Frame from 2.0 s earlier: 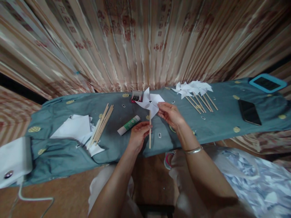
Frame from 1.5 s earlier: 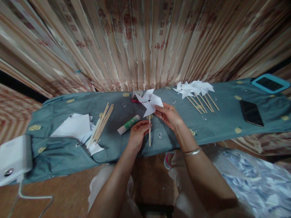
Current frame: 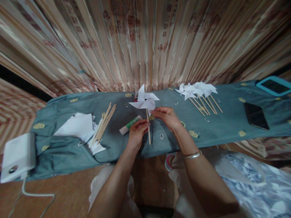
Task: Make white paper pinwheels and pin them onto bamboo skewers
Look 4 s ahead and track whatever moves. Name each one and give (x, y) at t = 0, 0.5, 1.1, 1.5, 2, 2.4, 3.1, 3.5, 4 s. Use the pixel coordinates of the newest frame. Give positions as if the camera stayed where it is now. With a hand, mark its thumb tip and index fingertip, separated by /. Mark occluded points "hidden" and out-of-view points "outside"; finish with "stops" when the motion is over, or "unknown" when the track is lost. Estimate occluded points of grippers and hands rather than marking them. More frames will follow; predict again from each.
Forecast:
white paper pinwheel on a bamboo skewer: (145, 104) (150, 105) (158, 108) (155, 107) (154, 106) (153, 106) (154, 106) (158, 108) (158, 108)
left hand: (151, 124)/(148, 122) (152, 125)/(149, 124) (157, 129)/(153, 128) (155, 128)/(151, 125) (154, 127)/(151, 125) (154, 127)/(151, 124) (154, 127)/(151, 124) (157, 129)/(153, 126) (157, 128)/(153, 127)
right hand: (149, 112)/(152, 115) (168, 98)/(166, 108) (166, 101)/(168, 105) (163, 103)/(164, 106) (161, 104)/(164, 108) (160, 106)/(161, 109) (158, 109)/(157, 109) (169, 96)/(165, 103) (167, 99)/(166, 104)

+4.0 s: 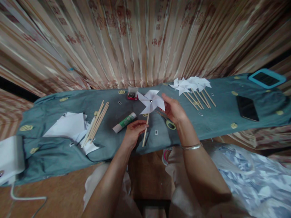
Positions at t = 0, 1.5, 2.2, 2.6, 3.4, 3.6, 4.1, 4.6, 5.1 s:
white paper pinwheel on a bamboo skewer: (151, 104) (146, 102) (143, 101) (143, 101) (146, 102) (146, 102) (145, 102) (146, 102) (148, 103)
right hand: (159, 95)/(159, 100) (151, 102)/(155, 105) (147, 105)/(149, 108) (158, 96)/(160, 102) (152, 100)/(155, 105) (152, 101)/(155, 106) (150, 102)/(151, 106) (152, 98)/(154, 104) (154, 98)/(156, 102)

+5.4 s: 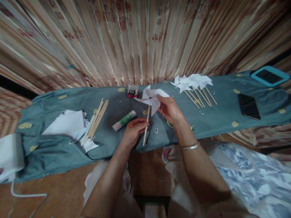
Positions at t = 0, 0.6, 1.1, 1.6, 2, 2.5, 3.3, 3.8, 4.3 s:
white paper pinwheel on a bamboo skewer: hidden hidden hidden hidden hidden (142, 103) hidden hidden (133, 103)
right hand: (155, 95)/(154, 99) (152, 98)/(149, 98) (152, 99)/(149, 94) (150, 101)/(150, 101) (150, 101)/(150, 91) (154, 97)/(154, 95) (152, 100)/(154, 98) (148, 104)/(150, 101) (156, 96)/(157, 96)

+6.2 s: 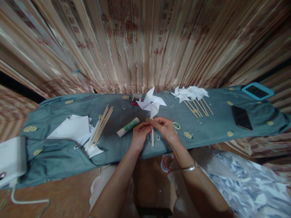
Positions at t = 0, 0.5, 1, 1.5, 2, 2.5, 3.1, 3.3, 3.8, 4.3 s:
white paper pinwheel on a bamboo skewer: (151, 106) (177, 91) (179, 94) (178, 95) (176, 97) stops
right hand: (149, 121)/(151, 124) (181, 103)/(182, 103) (177, 101)/(180, 101) (179, 102)/(184, 101) (148, 126)/(147, 124) (149, 129)/(147, 128) (139, 129)/(136, 118) (135, 129)/(128, 122) (128, 125)/(123, 119) (129, 127)/(124, 120)

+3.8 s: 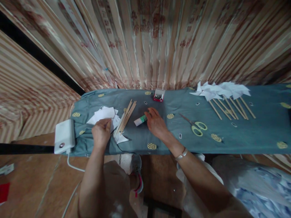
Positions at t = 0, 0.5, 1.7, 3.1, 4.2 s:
square sheet of white paper: (102, 115) (103, 115) (126, 113) (174, 132) (173, 131)
left hand: (110, 121)/(112, 120) (110, 121)/(109, 121) (120, 121)/(120, 119) (166, 139)/(168, 133) (176, 150)/(178, 138)
right hand: (149, 119)/(145, 113) (151, 120)/(146, 113) (167, 117)/(164, 109) (177, 128)/(175, 130) (177, 128)/(176, 130)

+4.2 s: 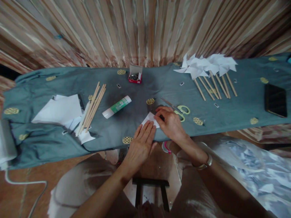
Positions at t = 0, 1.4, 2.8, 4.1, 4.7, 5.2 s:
square sheet of white paper: (150, 122) (152, 123) (154, 129) (148, 130) stops
left hand: (155, 141)/(157, 128) (136, 143)/(139, 130) (149, 139)/(153, 136) (143, 135)/(140, 126) (151, 148)/(156, 134) (152, 148)/(155, 133)
right hand: (156, 116)/(155, 119) (168, 124)/(165, 116) (166, 132)/(156, 129) (157, 126)/(157, 125) stops

